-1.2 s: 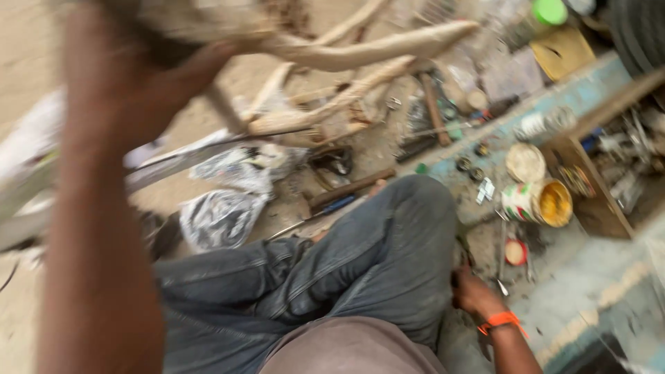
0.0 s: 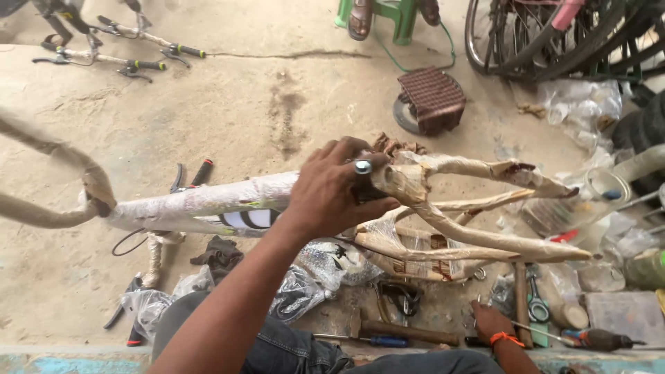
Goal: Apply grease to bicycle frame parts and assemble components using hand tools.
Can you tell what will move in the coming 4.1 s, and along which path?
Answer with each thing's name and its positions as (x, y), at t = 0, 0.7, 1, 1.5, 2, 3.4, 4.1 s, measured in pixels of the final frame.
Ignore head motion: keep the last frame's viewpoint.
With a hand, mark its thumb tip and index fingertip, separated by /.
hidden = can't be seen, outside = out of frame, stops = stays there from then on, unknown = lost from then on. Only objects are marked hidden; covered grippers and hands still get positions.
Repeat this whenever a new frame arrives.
wrapped bicycle frame: (286, 195) (307, 185) (307, 185) (307, 185) (307, 185) (307, 185) (271, 324)
dark metal axle spindle: hidden (524, 337) (418, 346) (416, 359) (352, 314) (439, 322) (456, 227)
left hand: (395, 211)/(384, 165) (336, 264)/(307, 213) (383, 372)/(380, 326) (390, 363)/(400, 355) (343, 328)/(348, 337) (368, 295)/(335, 238) outside/(381, 315)
right hand: (478, 311)/(475, 306) (548, 344)/(566, 323) (443, 353)/(468, 316) (436, 369)/(469, 326) outside (461, 310)/(465, 290) (491, 183)/(477, 175)

